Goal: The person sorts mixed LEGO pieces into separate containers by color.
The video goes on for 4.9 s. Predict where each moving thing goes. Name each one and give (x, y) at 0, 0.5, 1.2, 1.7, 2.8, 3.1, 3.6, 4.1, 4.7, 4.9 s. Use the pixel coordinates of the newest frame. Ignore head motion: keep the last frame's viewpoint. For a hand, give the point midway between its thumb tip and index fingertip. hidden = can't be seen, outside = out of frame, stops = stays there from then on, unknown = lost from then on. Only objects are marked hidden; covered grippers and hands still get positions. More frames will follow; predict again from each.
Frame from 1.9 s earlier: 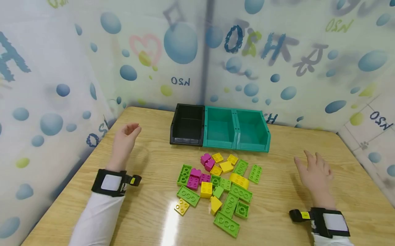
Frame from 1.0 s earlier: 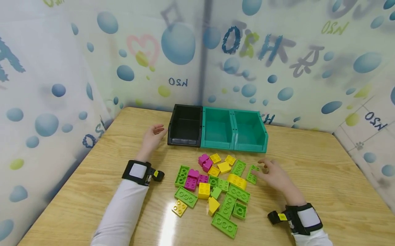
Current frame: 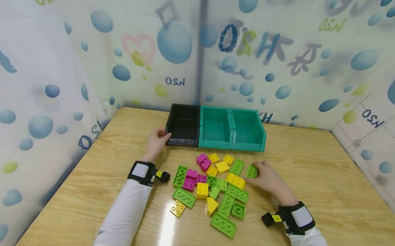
light green flat LEGO plate: (252, 172) (253, 171) (257, 139) (249, 133) (243, 136) (241, 137) (241, 140) stops
right hand: (245, 172) (245, 171) (251, 138) (244, 133) (238, 140) (238, 138) (239, 132) (237, 135) (235, 163) (233, 168)

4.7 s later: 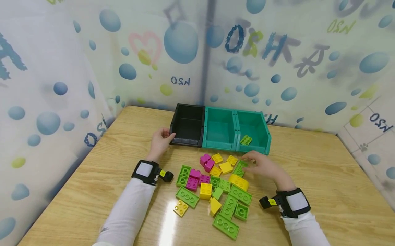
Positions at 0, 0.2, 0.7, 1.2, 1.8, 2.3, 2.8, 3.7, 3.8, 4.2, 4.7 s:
light green flat LEGO plate: (241, 168) (241, 169) (242, 170) (244, 171) (250, 163) (253, 142) (250, 131) (243, 134) stops
right hand: (238, 164) (237, 168) (239, 172) (243, 172) (247, 163) (254, 144) (249, 133) (241, 138) (241, 137) (240, 137) (243, 134)

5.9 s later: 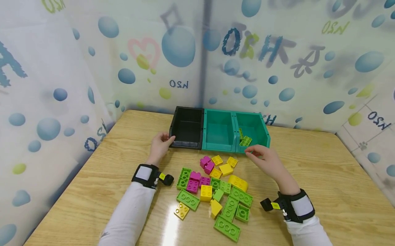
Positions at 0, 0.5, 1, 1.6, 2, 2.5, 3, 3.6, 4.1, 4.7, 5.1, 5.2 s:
long curved yellow LEGO brick: (238, 183) (238, 183) (236, 181) (236, 181) (236, 181) (236, 179) (239, 174) (237, 158) (220, 133) (216, 136) (213, 139) (212, 141)
right hand: (243, 153) (232, 171) (229, 183) (228, 184) (228, 182) (230, 180) (233, 175) (231, 158) (215, 133) (212, 135) (210, 138) (210, 140)

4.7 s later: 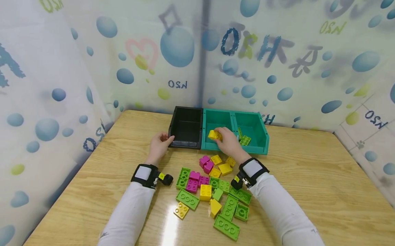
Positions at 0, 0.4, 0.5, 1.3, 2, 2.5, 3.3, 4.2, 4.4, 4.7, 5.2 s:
wide light green LEGO plate: (241, 195) (241, 195) (241, 195) (241, 195) (241, 195) (241, 195) (238, 190) (239, 185) (239, 185) (245, 179) (248, 155)
right hand: (211, 135) (210, 138) (209, 140) (208, 138) (221, 154) (230, 178) (229, 191) (232, 187) (232, 187) (236, 179) (241, 155)

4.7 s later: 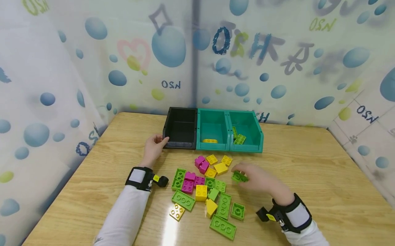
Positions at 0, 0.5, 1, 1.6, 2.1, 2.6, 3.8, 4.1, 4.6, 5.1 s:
wide light green LEGO plate: (240, 178) (243, 154) (244, 129) (244, 133) (243, 135) (242, 136) stops
right hand: (232, 178) (236, 154) (239, 129) (239, 132) (238, 134) (237, 135) (235, 135) (234, 138) (226, 149) (219, 163)

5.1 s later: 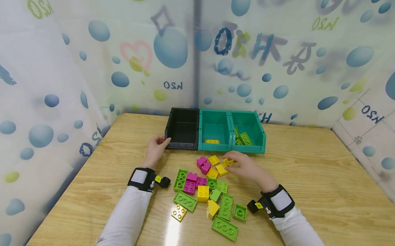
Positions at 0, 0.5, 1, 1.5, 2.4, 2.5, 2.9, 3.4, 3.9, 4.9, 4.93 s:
smooth sloped yellow LEGO brick: (222, 169) (223, 169) (223, 169) (223, 169) (222, 162) (223, 157) (224, 136) (214, 136) (208, 138) stops
right hand: (220, 163) (217, 171) (218, 171) (218, 170) (219, 162) (219, 158) (220, 138) (211, 137) (205, 138) (212, 137) (213, 138)

